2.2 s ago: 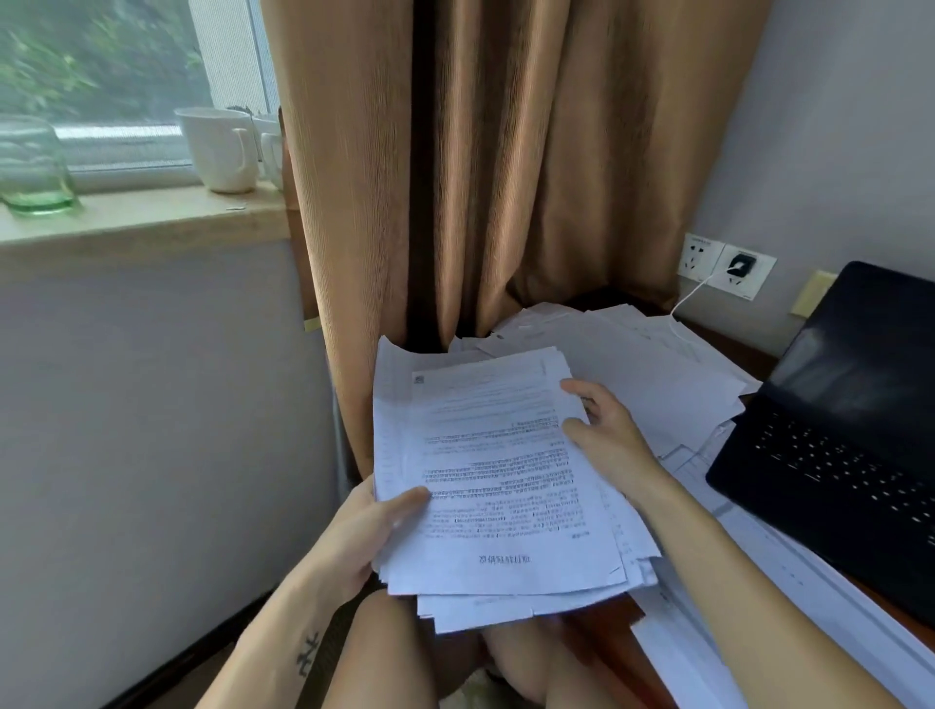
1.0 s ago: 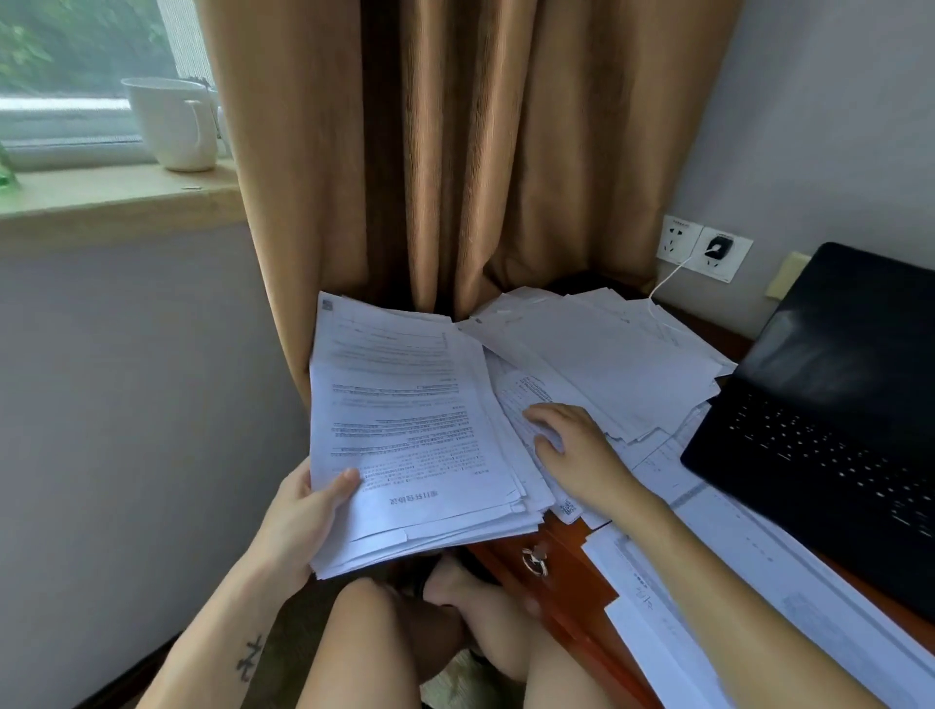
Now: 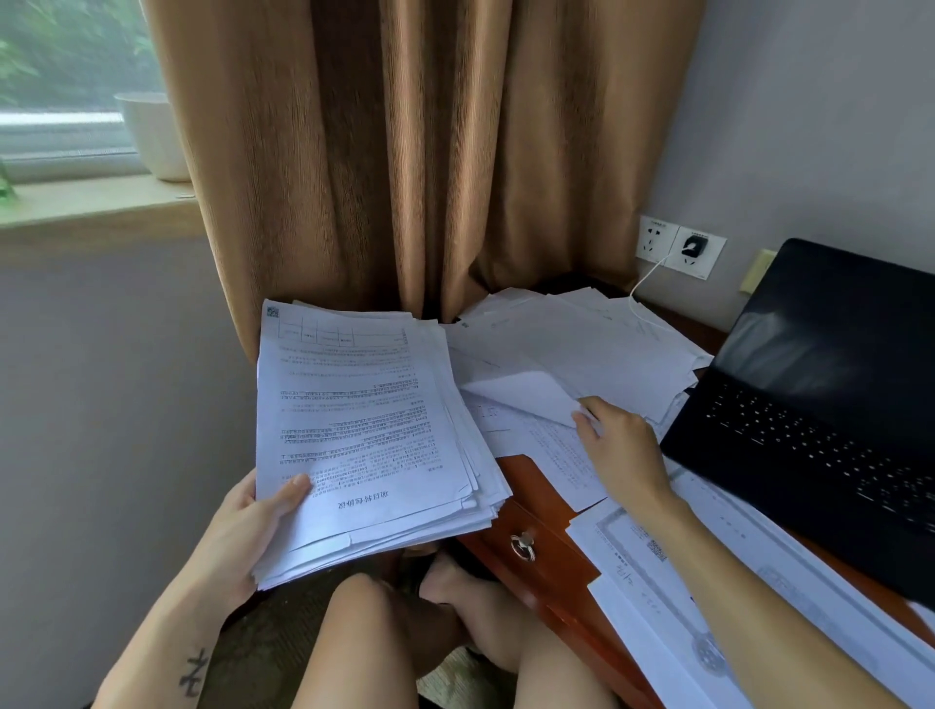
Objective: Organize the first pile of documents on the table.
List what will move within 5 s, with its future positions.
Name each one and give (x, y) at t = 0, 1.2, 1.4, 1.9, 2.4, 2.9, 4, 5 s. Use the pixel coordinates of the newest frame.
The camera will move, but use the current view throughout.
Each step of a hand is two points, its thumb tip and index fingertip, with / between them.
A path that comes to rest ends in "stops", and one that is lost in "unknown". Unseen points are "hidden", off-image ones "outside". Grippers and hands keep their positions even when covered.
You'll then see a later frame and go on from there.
stack of white documents: (373, 443) (426, 447) (425, 450) (408, 444) (404, 444) (419, 437) (369, 450) (404, 468)
printed sheet with table and QR code: (526, 395) (441, 457) (428, 443) (408, 429) (401, 430) (416, 426) (357, 409) hidden
printed text sheet: hidden (567, 425) (567, 425) (544, 420) (548, 394) (545, 354) (451, 484) (406, 456)
left hand: (310, 482)/(315, 465) (376, 454)/(383, 455) (384, 474)/(382, 463) (352, 477)/(350, 458) (350, 477)/(349, 456) (367, 472)/(364, 449) (345, 507)/(353, 475) (350, 501)/(351, 486)
right hand: (579, 416)/(579, 407) (545, 466)/(503, 444) (517, 448)/(487, 420) (553, 469)/(560, 428) (587, 434)/(582, 403) (565, 377)/(565, 348) (485, 519)/(460, 508) (494, 445)/(487, 408)

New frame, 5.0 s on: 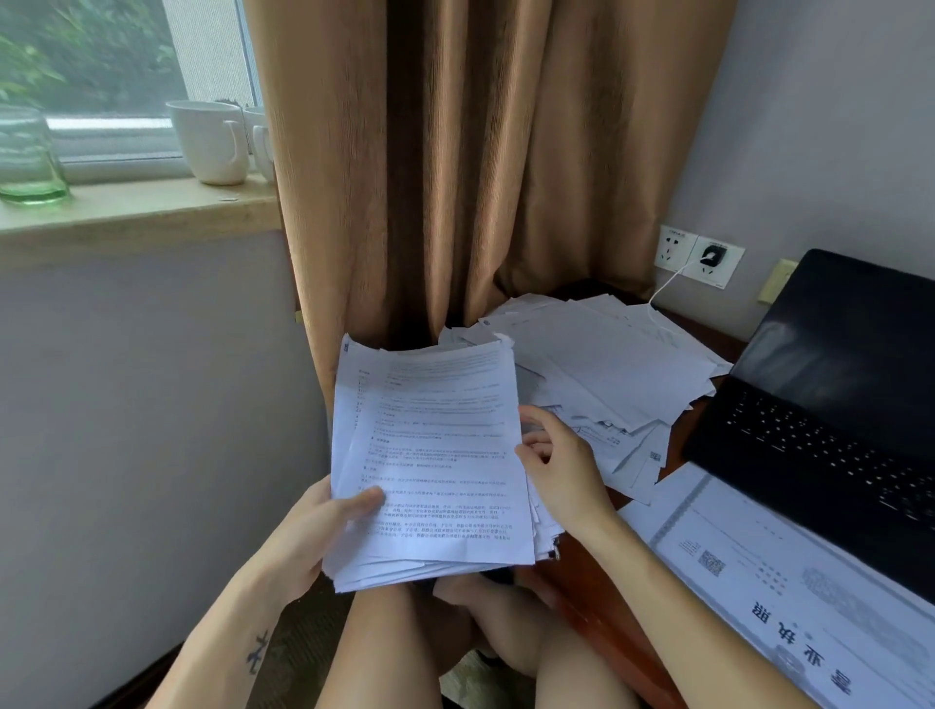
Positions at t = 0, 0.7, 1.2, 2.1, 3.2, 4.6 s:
stack of white documents: (435, 465) (460, 415) (480, 434) (480, 441) (465, 437) (464, 437)
printed text sheet: (438, 453) (469, 397) (482, 420) hidden hidden hidden
blank white sheet: (614, 358) (624, 347) (629, 343) (524, 400) (483, 416) (482, 419)
business license copy with ornate border: hidden hidden hidden (624, 352) (622, 355) (578, 358)
left hand: (384, 496)/(383, 482) (408, 451)/(405, 426) (435, 461)/(429, 444) (431, 448)/(435, 440) (412, 465)/(410, 438) (416, 463)/(409, 438)
right hand: (522, 445)/(516, 409) (594, 394)/(614, 372) (615, 390)/(620, 388) (510, 410)/(500, 399) (579, 401)/(587, 376) (588, 366)/(575, 358)

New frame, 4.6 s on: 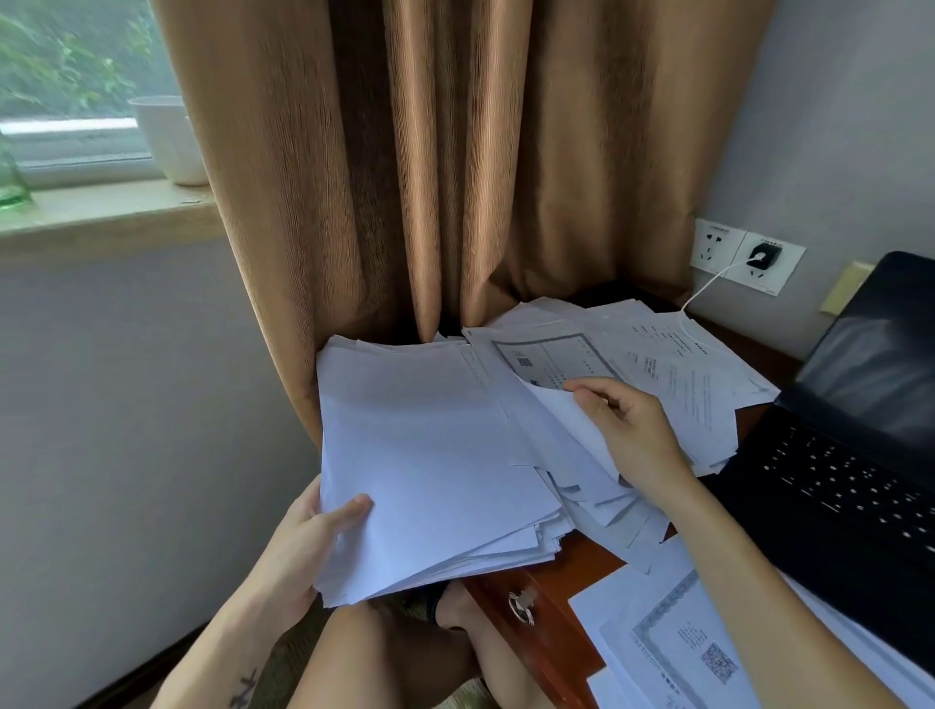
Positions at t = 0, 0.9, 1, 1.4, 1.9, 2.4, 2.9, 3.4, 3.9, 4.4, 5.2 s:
blank white sheet: (427, 465) (354, 461) (342, 444) hidden hidden hidden hidden hidden hidden hidden hidden
business license copy with ornate border: (562, 387) (470, 470) (452, 471) (425, 479) (425, 475) (424, 476) (418, 486) (367, 495) (339, 493) hidden hidden
blank white sheet: hidden (603, 398) (603, 398) (603, 398) (613, 402) (581, 394) (512, 439) (485, 467) (462, 475) (420, 478) (414, 481)
blank white sheet: hidden hidden hidden hidden hidden hidden (600, 380) (600, 380) (600, 380) (596, 378) (540, 408)
left hand: (370, 499)/(368, 469) (377, 490)/(375, 475) (368, 481)/(377, 470) (365, 499)/(371, 480) (359, 486)/(371, 480) (360, 487)/(372, 482) (358, 479)/(370, 479) (365, 468)/(378, 470) (354, 476)/(374, 473) (363, 496)/(359, 470) (361, 491)/(354, 469)
right hand: (582, 395)/(567, 384) (509, 440)/(543, 399) (501, 444)/(520, 401) (536, 443)/(536, 397) (561, 436)/(579, 400) (602, 425)/(594, 414) (492, 433)/(474, 413) (473, 440)/(459, 433) (532, 436)/(532, 409) (542, 444)/(573, 394) (530, 402)/(527, 373)

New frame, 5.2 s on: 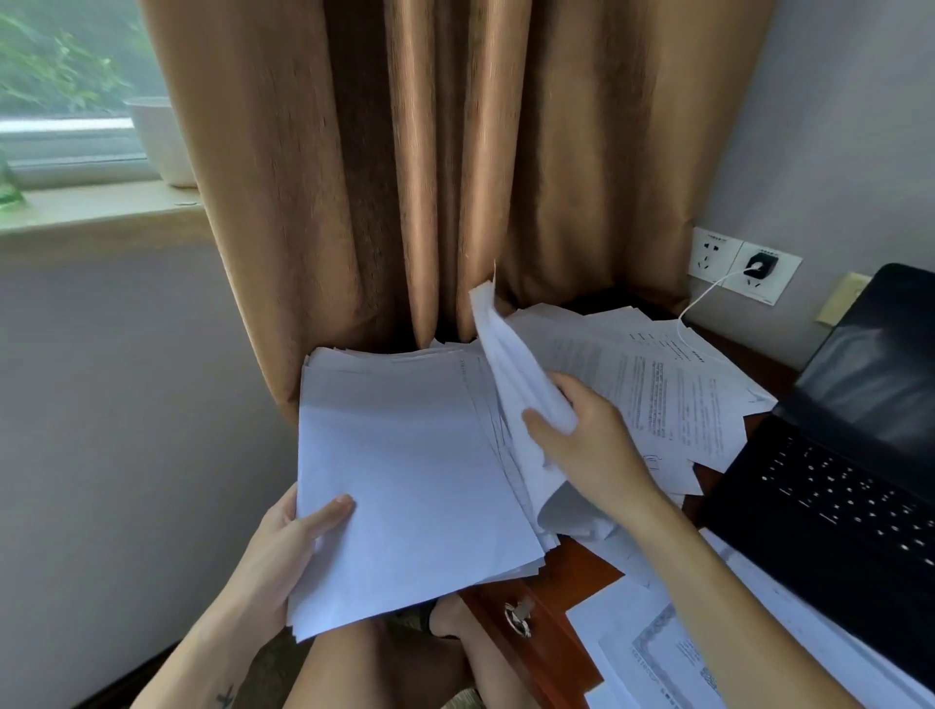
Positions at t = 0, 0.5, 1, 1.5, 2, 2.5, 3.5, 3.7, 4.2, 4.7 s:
blank white sheet: (409, 490) (323, 560) (328, 572) hidden hidden hidden hidden hidden hidden hidden
blank white sheet: (538, 417) (428, 463) (435, 471) (411, 483) (387, 484) (385, 482) (382, 483) (382, 485) (385, 488) (379, 493)
printed sheet with dense paragraphs: (643, 395) (643, 395) (643, 395) (616, 386) (619, 383) (554, 369) (538, 392) (539, 393) (543, 396) (474, 409)
left hand: (354, 498)/(348, 476) (327, 472)/(354, 470) (357, 494)/(360, 479) (353, 508)/(354, 482) (337, 506)/(339, 483) (337, 508)/(337, 483) (338, 504)/(333, 478) (338, 506)/(334, 479) (337, 505)/(333, 482) (335, 496)/(336, 479)
right hand: (527, 410)/(524, 381) (507, 413)/(466, 420) (528, 443)/(521, 423) (587, 434)/(612, 400) (653, 435)/(636, 418) (519, 441)/(537, 380) (512, 435)/(523, 420) (535, 479)/(533, 417) (562, 458)/(560, 447) (503, 438)/(496, 403)

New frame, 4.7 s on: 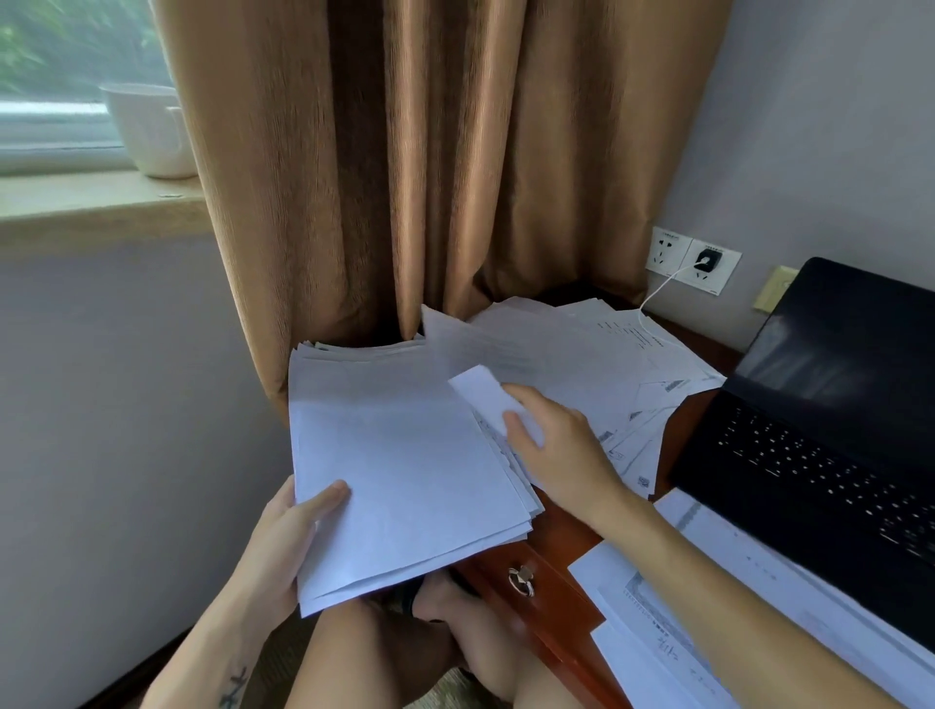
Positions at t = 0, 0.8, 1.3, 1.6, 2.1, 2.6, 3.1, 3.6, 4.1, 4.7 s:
printed sheet with dense paragraphs: (504, 383) (412, 450) (419, 447) (442, 424) (399, 450) (401, 447) (400, 449) (402, 449) (358, 468) hidden
blank white sheet: hidden (552, 363) (552, 363) (552, 363) (552, 363) (552, 356) (555, 356) (554, 349) (450, 385) (403, 483)
left hand: (347, 480)/(345, 465) (338, 490)/(343, 472) (342, 487)/(347, 471) (330, 509)/(344, 479) (342, 503)/(347, 478) (341, 510)/(348, 478) (342, 511)/(348, 479) (343, 510)/(349, 481) (340, 511)/(345, 483) (345, 502)/(346, 479)
right hand: (506, 416)/(496, 385) (499, 436)/(509, 409) (521, 436)/(520, 403) (530, 439)/(515, 415) (516, 451)/(508, 424) (558, 413)/(569, 385) (584, 407)/(572, 390) (603, 367)/(590, 353) (551, 382)/(551, 362) (539, 434)/(535, 403)

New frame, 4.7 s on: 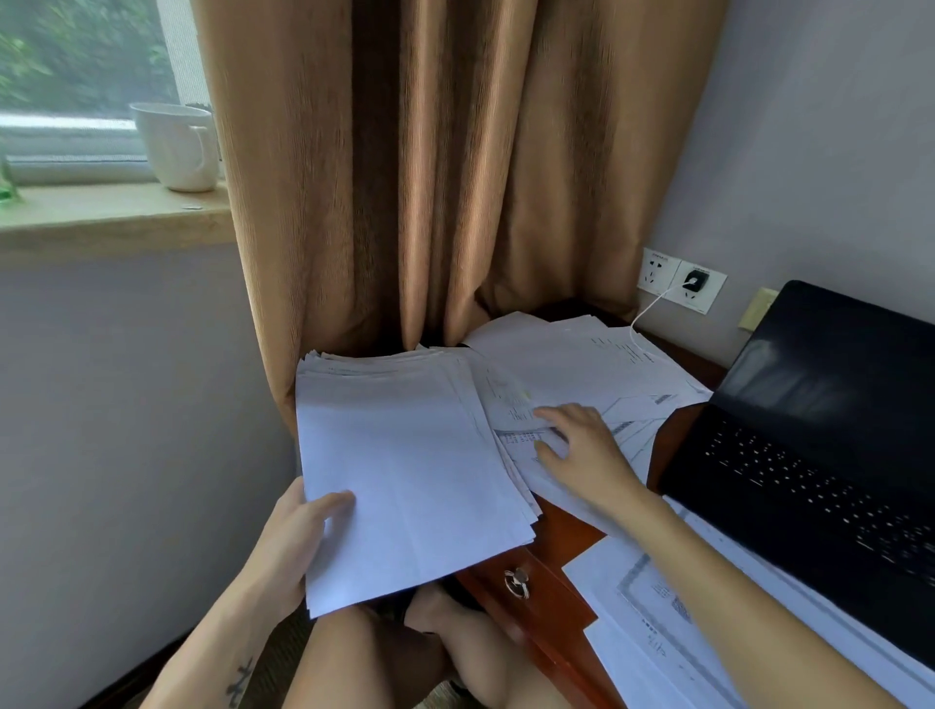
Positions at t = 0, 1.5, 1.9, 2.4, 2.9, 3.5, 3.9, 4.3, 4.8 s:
blank white sheet: (409, 482) (390, 510) (364, 547) (358, 556) (368, 539) (363, 541) (363, 542) (373, 544) (389, 522)
papers with yellow clip: (548, 387) (518, 418) (528, 447) (543, 437) (513, 464) (503, 489) (498, 482) (488, 483) (477, 457)
blank white sheet: (562, 358) (452, 388) (428, 442) (426, 454) (490, 350) (500, 416) (494, 421) (495, 435) (497, 435)
left hand: (350, 502)/(351, 481) (350, 495)/(349, 476) (360, 472)/(361, 461) (343, 460)/(363, 462) (358, 487)/(354, 476) (364, 476)/(357, 465) (370, 487)/(353, 467) stops
right hand: (536, 441)/(533, 412) (463, 447)/(451, 425) (466, 452)/(446, 463) (473, 438)/(471, 400) (578, 352)/(558, 337) (547, 474)/(526, 471) (494, 411)/(497, 371) (475, 413)/(481, 366) (508, 376)/(505, 365)

